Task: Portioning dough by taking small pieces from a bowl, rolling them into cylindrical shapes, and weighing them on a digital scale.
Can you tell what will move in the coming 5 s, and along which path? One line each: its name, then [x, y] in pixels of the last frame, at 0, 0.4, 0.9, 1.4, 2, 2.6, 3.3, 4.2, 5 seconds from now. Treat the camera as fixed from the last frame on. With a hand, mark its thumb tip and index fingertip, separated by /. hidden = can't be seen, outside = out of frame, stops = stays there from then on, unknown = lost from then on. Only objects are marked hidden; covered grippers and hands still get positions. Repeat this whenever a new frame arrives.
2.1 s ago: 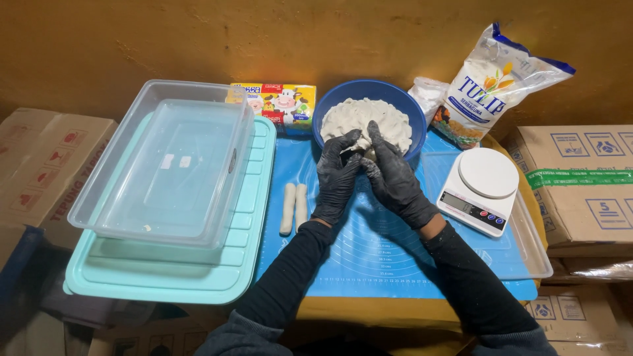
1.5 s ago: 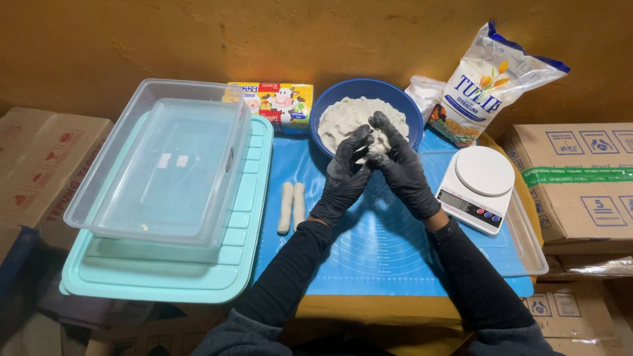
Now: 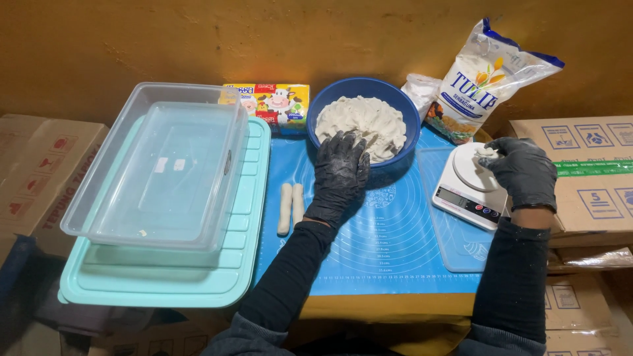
lump of white dough: [486, 155] [477, 161] [476, 167] stops
left hand: [365, 157]/[364, 143] [365, 158]/[364, 142] [365, 157]/[363, 143] [379, 168]/[357, 131] [377, 177]/[372, 148] [380, 173]/[371, 144] stops
right hand: [479, 159]/[491, 146] [477, 156]/[491, 139] [544, 115]/[541, 120] [495, 112]/[505, 109] [379, 153]/[381, 135] [474, 134]/[479, 117] [491, 157]/[496, 152] [553, 126]/[552, 123] [507, 117]/[508, 115]

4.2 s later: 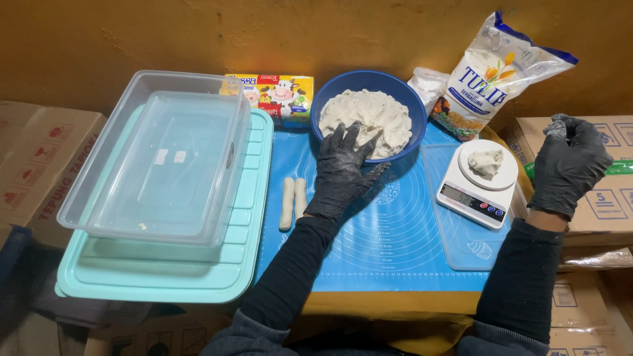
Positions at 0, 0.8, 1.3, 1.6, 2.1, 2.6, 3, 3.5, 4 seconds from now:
left hand: [385, 167]/[375, 138] [386, 167]/[378, 136] [384, 170]/[365, 130] stops
right hand: [562, 123]/[561, 121] [517, 113]/[518, 111] [380, 132]/[378, 118] [373, 138]/[378, 129] [453, 129]/[449, 114] [506, 149]/[509, 148] [508, 149]/[513, 146] [565, 126]/[561, 119] [586, 125]/[577, 119]

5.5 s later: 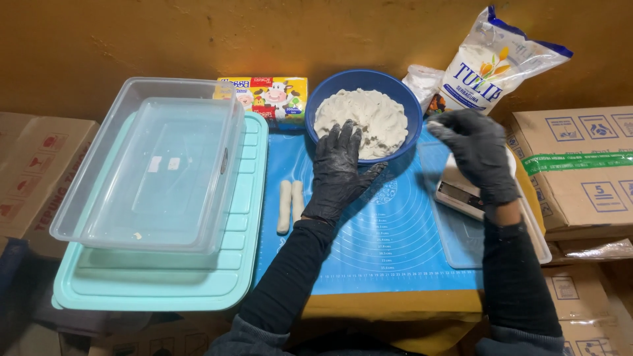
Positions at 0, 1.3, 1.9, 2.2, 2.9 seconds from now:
right hand: [426, 125]/[433, 118] [510, 150]/[515, 149] [558, 130]/[557, 138] [555, 130]/[555, 139] [462, 158]/[483, 134]

